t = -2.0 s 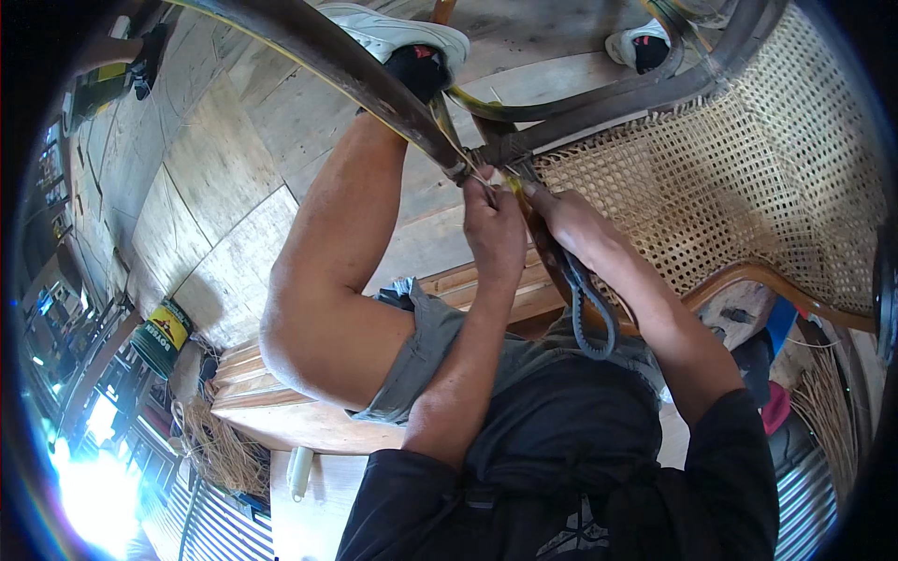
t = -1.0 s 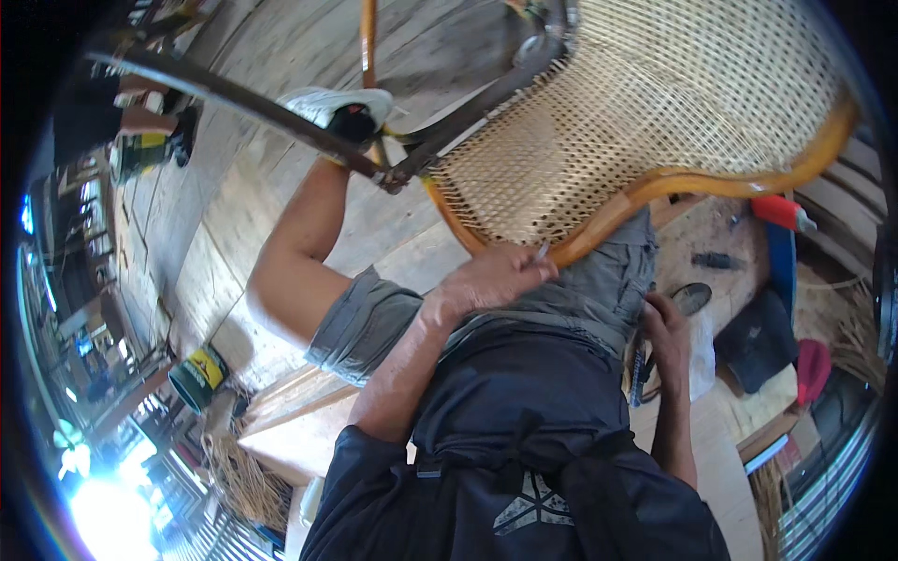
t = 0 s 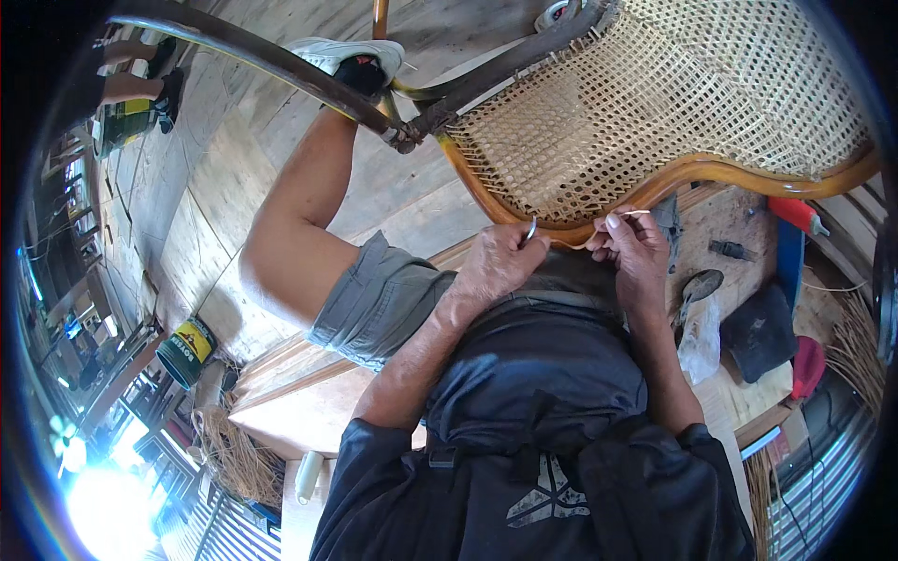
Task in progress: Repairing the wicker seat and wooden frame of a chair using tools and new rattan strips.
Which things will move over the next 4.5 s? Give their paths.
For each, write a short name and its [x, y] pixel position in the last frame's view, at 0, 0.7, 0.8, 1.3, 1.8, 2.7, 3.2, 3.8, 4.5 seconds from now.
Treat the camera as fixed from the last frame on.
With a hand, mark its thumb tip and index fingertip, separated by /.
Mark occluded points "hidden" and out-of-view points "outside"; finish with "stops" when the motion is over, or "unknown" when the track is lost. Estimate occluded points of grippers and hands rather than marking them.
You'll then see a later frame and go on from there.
metal awl with dark handle: [529, 231] [504, 191] [502, 189] [499, 189] [491, 200] [479, 198] [462, 199] [456, 203] [452, 205]
short rattan strip: [578, 244] [583, 219] [583, 218] [585, 218] [592, 213] hidden hidden hidden hidden
wooden chair with woven wicker seat: [638, 98] [638, 98] [638, 98] [638, 98] [632, 96] [650, 62] [630, 48] [607, 49] [599, 59]
left hand: [543, 241]/[531, 249] [508, 205]/[499, 218] [506, 202]/[496, 215] [503, 205]/[489, 217] [509, 210]/[498, 228] [500, 201]/[489, 217] [485, 204]/[475, 215] [478, 208]/[470, 219] [475, 210]/[467, 222]
right hand: [614, 216]/[611, 214] [602, 221]/[604, 222] [600, 221]/[604, 222] [602, 220]/[604, 219] [644, 237]/[642, 233] [725, 311]/[724, 306] [798, 175]/[794, 168] [831, 140]/[827, 136] [820, 145]/[818, 144]

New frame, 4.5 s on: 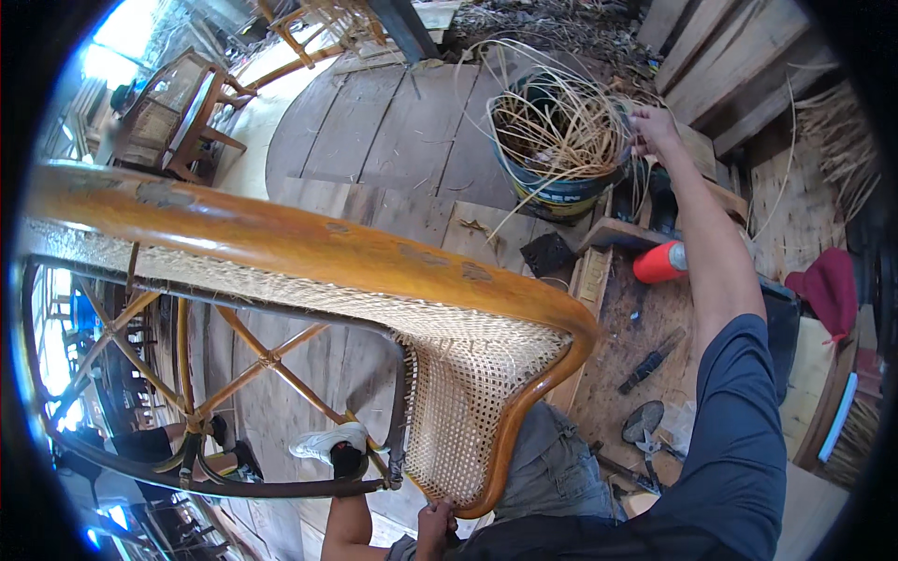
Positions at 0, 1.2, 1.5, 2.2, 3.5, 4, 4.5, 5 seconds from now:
metal awl with dark handle: [434, 508] [437, 506] [438, 503] [438, 495] [453, 504] [468, 521] [550, 423] [555, 428]
long rattan strip: [624, 133] [577, 211] [604, 276] [512, 451] [548, 442] [568, 430] [578, 394] [583, 390]
left hand: [449, 501]/[450, 509] [451, 498]/[453, 510] [510, 469]/[508, 471] [457, 496]/[461, 495] [470, 512]/[468, 514] [482, 529]/[478, 526] [566, 430]/[565, 426] [582, 424]/[588, 424]
right hand: [628, 115]/[626, 118] [560, 228]/[555, 236] [603, 303]/[595, 307] [542, 423]/[538, 415] [598, 372]/[596, 370] [611, 340]/[605, 335] [571, 390]/[567, 392] [594, 315]/[589, 318]

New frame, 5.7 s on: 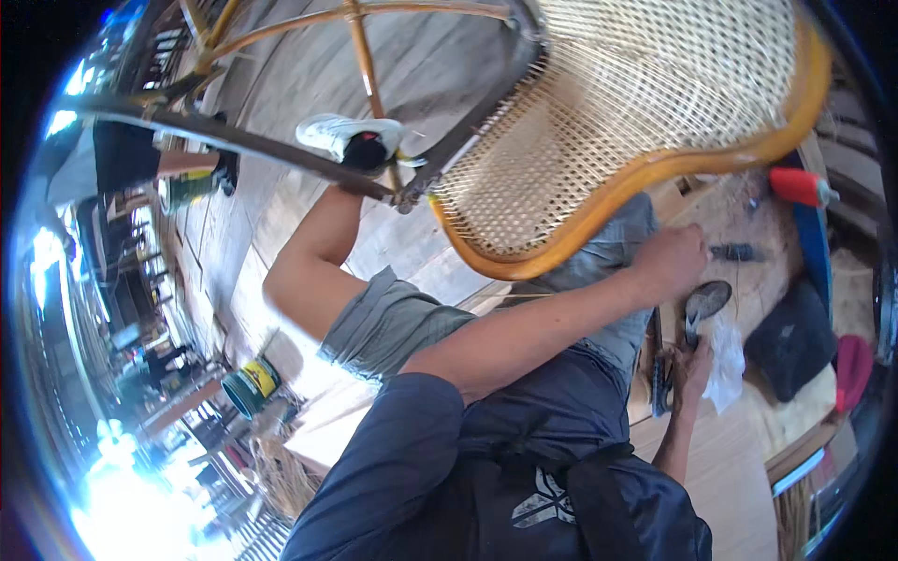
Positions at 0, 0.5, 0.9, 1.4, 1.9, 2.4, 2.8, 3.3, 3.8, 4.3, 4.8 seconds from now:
black-handled scissors: [686, 353] [730, 363] [742, 307] [766, 189] [737, 312] [705, 344] [677, 370] [677, 370] [677, 370] hidden hidden
metal awl with dark handle: hidden hidden [652, 219] [639, 210] [619, 217] [583, 263] [507, 262] [446, 213] [503, 236] [460, 199] [480, 188]
long rattan strip: [688, 227] [745, 237] [695, 228] [699, 200] [679, 226] [668, 275] [670, 259] [754, 373] [581, 251] [553, 263] [555, 259]
left hand: [706, 254]/[693, 249] [721, 280]/[712, 275] [679, 246]/[674, 254] [664, 234]/[657, 244] [641, 254]/[636, 259] [603, 300]/[596, 301] [527, 292]/[527, 293] [449, 220]/[456, 225] [491, 241]/[485, 240] [502, 231]/[502, 228] [508, 232]/[517, 228]
right hand: [677, 353]/[698, 337] [742, 343]/[742, 339] [756, 263]/[742, 278] [756, 116]/[746, 145] [742, 273]/[738, 293] [677, 264]/[671, 257] [744, 238]/[740, 230] unknown

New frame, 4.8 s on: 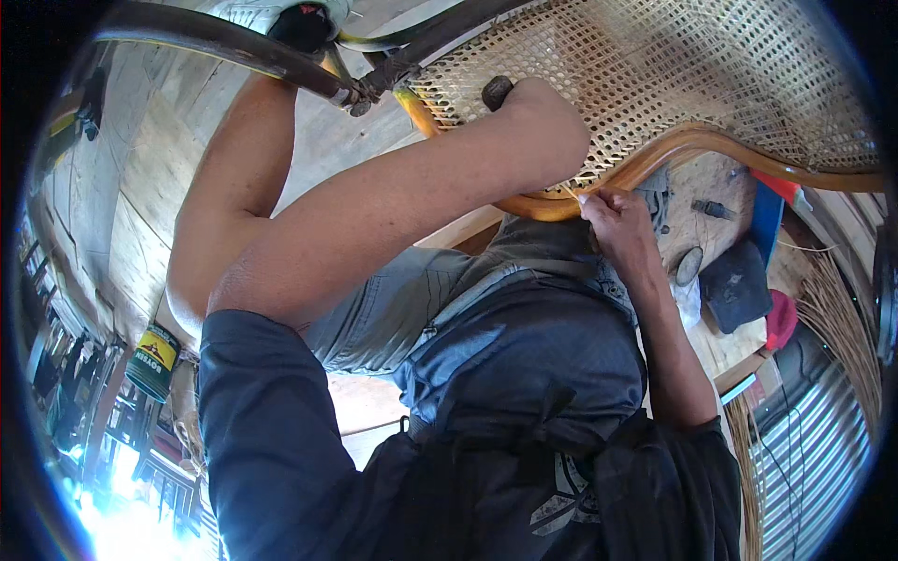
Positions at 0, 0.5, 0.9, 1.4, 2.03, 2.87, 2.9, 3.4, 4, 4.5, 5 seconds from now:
metal awl with dark handle: [500, 95] [519, 100] [484, 100] [483, 94] [482, 86] [487, 90] [486, 89] [434, 53] [460, 97] [464, 133] [447, 147]
long rattan strip: [574, 195] [586, 193] [565, 185] [523, 145] [570, 186] [552, 178] [552, 178] [557, 186] [571, 200] [577, 195] [580, 182]
left hand: [540, 161]/[542, 155] [535, 181]/[545, 171] [540, 170]/[536, 154] [477, 131]/[433, 119] [530, 155]/[531, 148] [534, 161]/[535, 155] [534, 162]/[537, 155] [494, 124]/[492, 108] [487, 101]/[466, 131] [480, 125]/[460, 143] [459, 139]/[446, 152]
right hand: [585, 199]/[589, 215] [578, 193]/[585, 198] [568, 187]/[585, 189] [552, 155]/[552, 150] [572, 187]/[584, 193] [560, 185]/[573, 189] [559, 185]/[572, 187] [562, 188]/[566, 181] [581, 218]/[586, 217] [590, 208]/[597, 208] [597, 180]/[611, 183]

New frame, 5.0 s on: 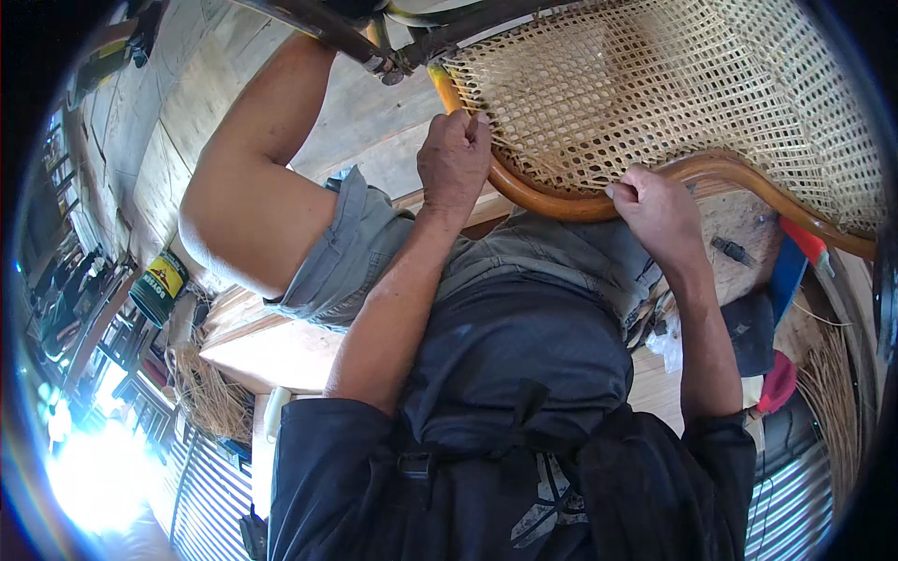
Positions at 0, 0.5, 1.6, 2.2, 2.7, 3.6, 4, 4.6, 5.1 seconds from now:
metal awl with dark handle: [470, 129] [463, 130] [461, 121] [448, 117] [454, 121] [447, 142] [467, 133] [479, 145] [571, 175]
long rattan strip: [596, 188] [595, 187] [597, 189] [595, 188] [593, 190] [594, 190] [603, 193] [658, 223] [657, 210]
left hand: [484, 123]/[469, 134] [480, 123]/[464, 140] [482, 118]/[466, 132] [476, 114]/[473, 118] [482, 117]/[479, 123] [478, 139]/[476, 144] [493, 140]/[488, 142] [506, 148]/[499, 140] [577, 188]/[576, 170]
right hand: [614, 189]/[629, 196] [614, 191]/[626, 196] [616, 191]/[631, 192] [618, 189]/[630, 190] [615, 194]/[631, 198] [623, 199]/[624, 199] [636, 199]/[637, 202] [742, 261]/[743, 250] [638, 304]/[641, 304]

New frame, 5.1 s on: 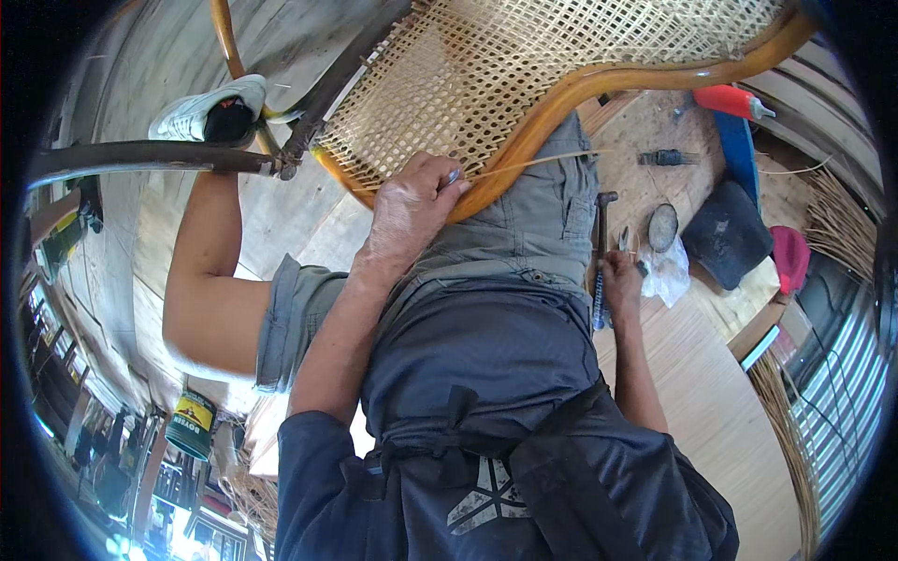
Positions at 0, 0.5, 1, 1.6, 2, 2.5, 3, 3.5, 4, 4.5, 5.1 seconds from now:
black-handled scissors: [622, 266] [631, 291] [576, 265] [555, 253] [545, 245] [521, 170] [523, 165] [518, 161] [548, 261] [539, 250] [538, 246]
metal awl with dark handle: [452, 178] [375, 140] [392, 136] [416, 150] [483, 168] [478, 172] [439, 154] [361, 141] [449, 158] [468, 169] [431, 153]
long rattan strip: [533, 163] [505, 177] [505, 177] [505, 177] [521, 177] [488, 159] [497, 165] [505, 171] [512, 177] [533, 168] [537, 166]
left hand: [462, 186]/[454, 172] [404, 145]/[405, 142] [402, 145]/[402, 145] [422, 158]/[419, 160] [477, 187]/[471, 179] [477, 182]/[466, 176] [442, 163]/[438, 161] [375, 141]/[374, 143] [454, 167]/[454, 167] [471, 183]/[467, 175] [446, 170]/[446, 168]
right hand: [605, 259]/[609, 258] [629, 271]/[632, 272] [560, 257]/[563, 237] [516, 224]/[546, 252] [508, 220]/[542, 243] [506, 176]/[522, 157] [506, 168]/[535, 161] [510, 169]/[534, 164] [512, 226]/[544, 252] [502, 207]/[531, 255] [500, 218]/[515, 230]

